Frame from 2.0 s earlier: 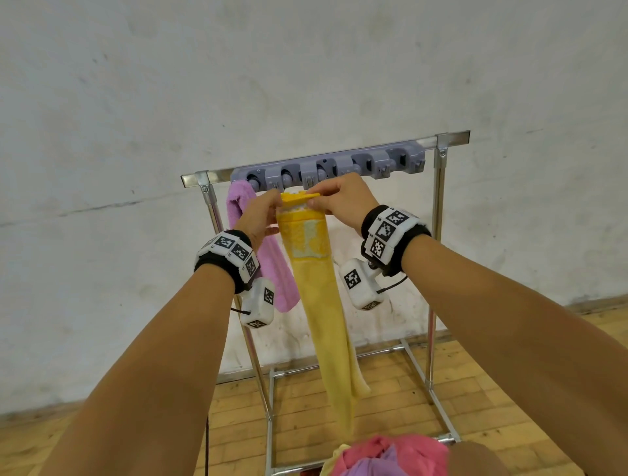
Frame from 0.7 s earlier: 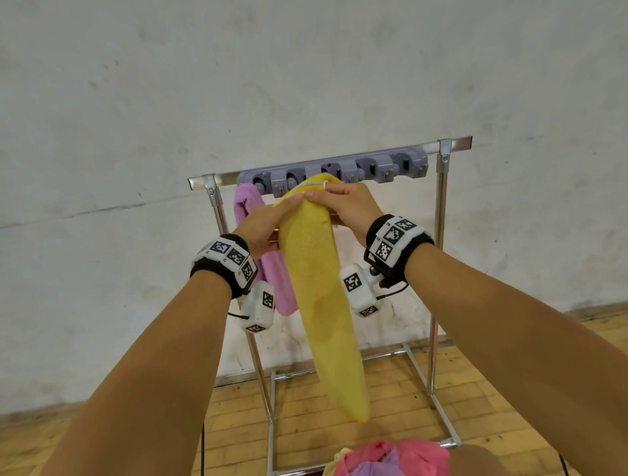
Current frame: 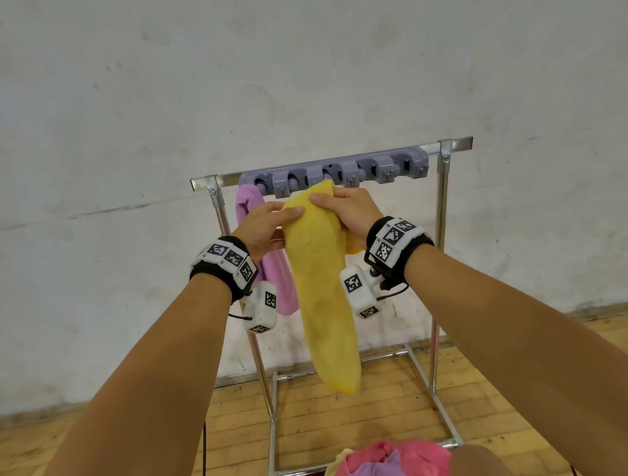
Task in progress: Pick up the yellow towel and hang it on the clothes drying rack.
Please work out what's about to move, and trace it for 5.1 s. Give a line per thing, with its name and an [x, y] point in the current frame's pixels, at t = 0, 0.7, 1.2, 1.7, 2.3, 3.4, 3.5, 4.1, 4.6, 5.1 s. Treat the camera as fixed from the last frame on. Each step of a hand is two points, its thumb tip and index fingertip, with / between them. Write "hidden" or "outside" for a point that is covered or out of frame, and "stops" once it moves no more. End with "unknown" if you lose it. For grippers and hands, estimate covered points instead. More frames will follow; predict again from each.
yellow towel: [321, 275] [325, 259] [315, 257] [298, 260] [285, 237] [291, 250] [287, 249] [299, 296] stops
left hand: [303, 206]/[299, 209] [287, 218]/[291, 204] [278, 212]/[285, 199] [265, 183]/[264, 178] [214, 179]/[220, 173] [235, 206]/[235, 197] [240, 202]/[235, 191] [263, 181]/[265, 174] [325, 257]/[326, 250] [355, 379]/[357, 372]
right hand: [310, 196]/[310, 197] [306, 195]/[307, 197] [306, 204]/[305, 203] [269, 220]/[285, 206] [265, 176]/[259, 167] [263, 202]/[259, 185] [259, 202]/[263, 188] [279, 182]/[282, 175] [338, 257]/[339, 250] [366, 377]/[366, 373]

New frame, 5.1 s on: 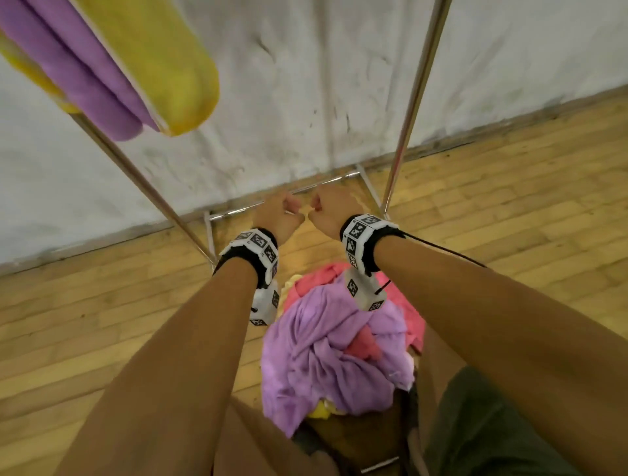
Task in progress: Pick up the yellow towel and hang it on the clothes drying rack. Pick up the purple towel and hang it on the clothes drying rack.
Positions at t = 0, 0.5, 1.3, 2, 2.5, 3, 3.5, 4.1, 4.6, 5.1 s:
purple towel: [324, 343] [324, 343] [320, 325] [338, 369] outside outside outside outside outside outside
left hand: [299, 218]/[301, 210] [311, 289]/[310, 284] [317, 314]/[311, 300] [304, 267]/[307, 250] [298, 244]/[289, 238] [308, 242]/[317, 236] [306, 243]/[296, 227] [316, 256]/[320, 255] [302, 250]/[307, 242] [315, 255]/[321, 242]
right hand: [314, 215]/[314, 209] [317, 283]/[318, 279] [322, 297]/[324, 290] [305, 256]/[312, 238] [321, 230]/[331, 231] [323, 251]/[313, 221] [319, 252]/[314, 249] [324, 244]/[322, 238] [319, 248]/[325, 253] [320, 260]/[322, 242]

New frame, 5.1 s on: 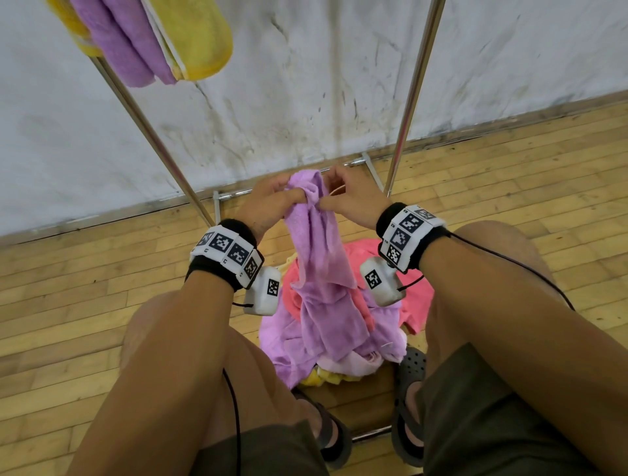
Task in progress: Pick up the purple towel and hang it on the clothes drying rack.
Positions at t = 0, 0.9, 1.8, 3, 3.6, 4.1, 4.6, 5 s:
purple towel: [324, 270] [326, 279] [325, 280] [324, 282] [326, 281] [321, 248] [299, 153] outside
left hand: [312, 199]/[318, 190] [315, 211]/[309, 182] [303, 215]/[318, 184] [313, 206]/[307, 204] [304, 221]/[312, 212] [296, 126]/[301, 123] outside outside
right hand: [317, 207]/[320, 192] [319, 190]/[318, 196] [319, 205]/[320, 183] [307, 207]/[313, 206] [317, 198]/[310, 197] [312, 119]/[302, 115] outside outside

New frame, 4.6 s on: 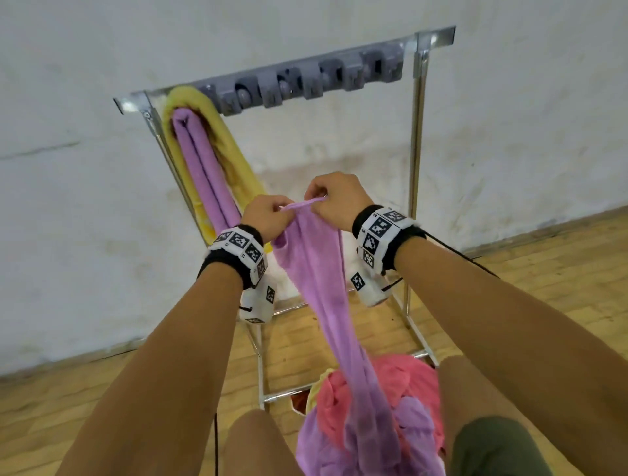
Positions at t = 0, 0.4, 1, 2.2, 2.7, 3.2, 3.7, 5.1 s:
purple towel: [332, 304] [320, 236] [308, 211] [310, 215] [309, 206] [305, 217] [311, 221] [292, 192]
left hand: [293, 216]/[297, 222] [275, 143]/[281, 142] [262, 116]/[277, 114] [277, 111]/[281, 101] [261, 61]/[258, 53] [258, 85]/[255, 73] [273, 122]/[248, 109] [262, 116]/[250, 98]
right hand: [318, 205]/[307, 206] [306, 133]/[297, 134] [302, 117]/[285, 123] [279, 105]/[282, 91] [285, 114]/[288, 116] [279, 124]/[278, 128] [281, 103]/[282, 113] [268, 107]/[268, 111]

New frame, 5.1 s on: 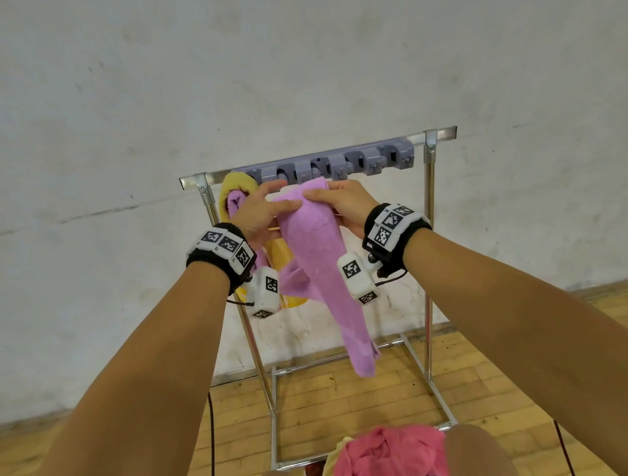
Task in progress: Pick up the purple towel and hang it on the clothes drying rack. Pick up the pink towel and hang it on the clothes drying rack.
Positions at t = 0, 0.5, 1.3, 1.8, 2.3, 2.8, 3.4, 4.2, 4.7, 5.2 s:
purple towel: [322, 260] [313, 262] [276, 230] [217, 245] [275, 238] [276, 243] [274, 242] [308, 303] stops
left hand: [301, 201]/[292, 186] [269, 211]/[283, 195] [243, 169]/[230, 168] [194, 171]/[201, 160] [210, 190]/[217, 182] [214, 196]/[219, 186] [225, 180]/[227, 169] [308, 265]/[318, 254] [351, 389]/[355, 379] [367, 453]/[369, 448]
right hand: [306, 195]/[305, 196] [305, 184]/[303, 187] [264, 178]/[267, 173] [255, 165]/[245, 158] [257, 181]/[252, 175] [254, 188]/[249, 183] [259, 186]/[254, 179] [326, 258]/[322, 253] [356, 382]/[358, 373] [379, 450]/[381, 445]

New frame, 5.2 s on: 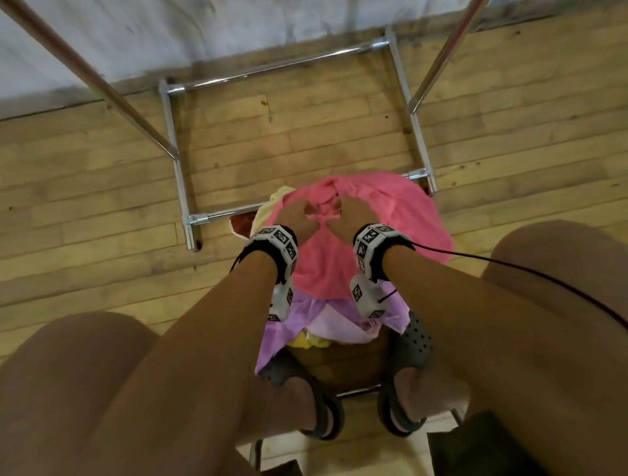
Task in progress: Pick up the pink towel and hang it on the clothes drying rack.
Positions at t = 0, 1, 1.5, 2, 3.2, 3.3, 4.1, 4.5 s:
pink towel: [334, 245] [340, 256] [366, 345] hidden outside outside outside outside
left hand: [313, 221]/[315, 213] [318, 210]/[317, 207] [309, 161]/[302, 154] [336, 162]/[342, 167] [327, 167]/[314, 136] [325, 177]/[305, 117] [317, 153]/[324, 152] [298, 168]/[294, 126]
right hand: [330, 217]/[334, 208] [308, 202]/[322, 183] [329, 187]/[332, 194] [339, 143]/[334, 133] [311, 181]/[326, 170] [324, 166]/[335, 164] [315, 185]/[329, 145] [303, 189]/[303, 177]

